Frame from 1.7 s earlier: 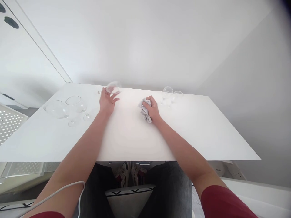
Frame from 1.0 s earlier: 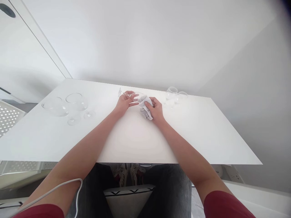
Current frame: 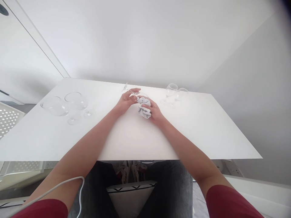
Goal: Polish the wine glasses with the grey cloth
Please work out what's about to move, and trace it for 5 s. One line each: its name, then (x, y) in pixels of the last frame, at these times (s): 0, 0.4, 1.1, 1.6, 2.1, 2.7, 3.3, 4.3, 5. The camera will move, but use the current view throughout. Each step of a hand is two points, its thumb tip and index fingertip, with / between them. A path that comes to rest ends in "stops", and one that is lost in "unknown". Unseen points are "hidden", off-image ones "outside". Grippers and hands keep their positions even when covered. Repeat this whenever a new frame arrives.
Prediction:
grey cloth: (145, 107) (149, 105) (150, 103) (149, 104) (149, 103) (149, 110) (144, 120) (152, 122) (145, 118)
clear wine glass: (137, 96) (138, 94) (142, 95) (141, 99) (140, 100) (139, 103) (135, 112) (141, 114) (137, 113)
left hand: (137, 97)/(140, 92) (140, 100)/(140, 91) (135, 93)/(139, 89) (142, 104)/(142, 102) (138, 104)/(138, 93) (138, 104)/(143, 98) (135, 112)/(140, 105) (136, 116)/(142, 109) (137, 117)/(138, 114)
right hand: (143, 105)/(140, 98) (143, 104)/(139, 96) (150, 100)/(148, 99) (148, 102)/(144, 98) (148, 102)/(147, 100) (146, 110)/(141, 103) (143, 119)/(139, 115) (151, 119)/(147, 115) (151, 121)/(144, 110)

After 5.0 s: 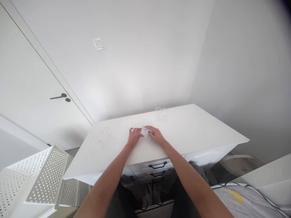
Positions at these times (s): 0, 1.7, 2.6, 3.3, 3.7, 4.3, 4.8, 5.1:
grey cloth: (147, 132) hidden (148, 134) (150, 129) (144, 130) (143, 131) (143, 132) (143, 139)
left hand: (142, 134)/(143, 131) (144, 134)/(143, 130) (140, 131)/(140, 132) (144, 134)/(143, 135) (141, 130)/(140, 136) (138, 129)/(140, 125) (138, 130)/(139, 125) (134, 131)/(141, 128)

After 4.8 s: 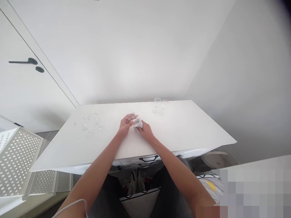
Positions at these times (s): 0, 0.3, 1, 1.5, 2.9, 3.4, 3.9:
grey cloth: (138, 124) (138, 132) (136, 130) (138, 130) (136, 130) (131, 135) (132, 133)
left hand: (133, 122)/(134, 115) (129, 122)/(136, 119) (130, 118)/(137, 118) (127, 121)/(134, 116) (122, 117)/(124, 111) (131, 119)/(130, 112) (132, 119)/(131, 112)
right hand: (136, 127)/(137, 127) (135, 128)/(135, 131) (136, 123)/(134, 127) (139, 123)/(140, 125) (137, 133)/(134, 125) (133, 137)/(128, 134) (135, 135)/(131, 132)

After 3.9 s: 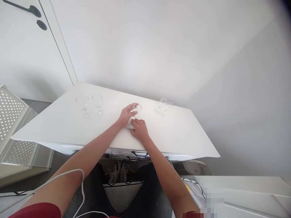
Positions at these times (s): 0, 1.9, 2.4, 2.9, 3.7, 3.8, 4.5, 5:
grey cloth: (131, 125) (152, 120) (105, 114) (123, 108) (141, 109) (141, 109) (137, 108) (141, 105)
clear wine glass: (136, 111) (165, 110) stops
clear wine glass: (98, 102) (98, 102) (98, 102) (119, 100) (131, 108) (131, 108) (115, 102) (132, 107)
left hand: (138, 111)/(137, 104) (125, 103)/(120, 113) unknown
right hand: (133, 128)/(130, 124) (152, 123)/(151, 121) (107, 118)/(107, 101) (121, 102)/(121, 103) (143, 105)/(143, 106) (143, 105)/(142, 105) (145, 105)/(144, 106) (141, 106)/(140, 104)

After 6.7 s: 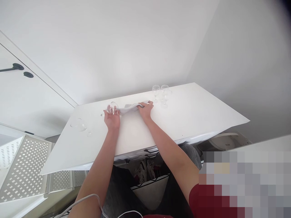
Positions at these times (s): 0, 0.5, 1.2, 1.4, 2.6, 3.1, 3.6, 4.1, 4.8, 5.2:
grey cloth: (131, 109) (132, 110) (126, 110) (127, 113) (129, 111) (137, 106) (140, 106) (135, 103) (135, 109) (135, 107)
clear wine glass: (112, 110) (115, 109) (116, 109) (117, 110) (121, 108) (131, 105) (136, 109) (129, 106) (130, 108) (135, 113)
left hand: (103, 109)/(109, 107) (108, 108)/(113, 105) (112, 108)/(116, 104) (115, 108)/(121, 106) (122, 110)/(121, 105) (121, 108)/(126, 107) (133, 117)/(136, 116) (129, 110)/(129, 114) (127, 111)/(127, 114) (132, 116)/(130, 121)
right hand: (138, 105)/(138, 104) (143, 105)/(138, 103) (125, 115)/(123, 104) (125, 118)/(119, 114) (129, 110)/(127, 109) (135, 104)/(136, 102) (144, 99)/(143, 103) (129, 108)/(128, 106) (137, 101)/(138, 106) (135, 103)/(136, 107)

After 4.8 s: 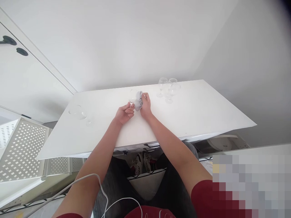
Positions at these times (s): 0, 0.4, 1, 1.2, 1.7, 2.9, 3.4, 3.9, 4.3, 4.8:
grey cloth: (138, 102) (139, 100) (137, 101) (142, 97) (141, 96) (127, 102) (128, 102) (128, 101) (129, 110) (129, 106)
clear wine glass: (134, 100) (139, 105) (132, 99) (134, 98) (135, 99) (128, 97) (125, 101) (124, 100) (122, 102) (121, 100)
left hand: (130, 103)/(130, 106) (135, 109)/(132, 113) (132, 101)/(133, 105) (133, 102)/(134, 106) (134, 103)/(133, 108) (133, 104)/(124, 98) (126, 98)/(122, 95) (125, 98)/(123, 94) (114, 97)/(120, 95) (118, 97)/(118, 93)
right hand: (142, 93)/(142, 99) (140, 95)/(140, 99) (138, 96)/(138, 98) (137, 97)/(138, 96) (134, 98)/(134, 95) (132, 99)/(134, 101) (125, 106)/(136, 106) (127, 105)/(135, 108) (128, 104)/(127, 109) (127, 108)/(128, 106)

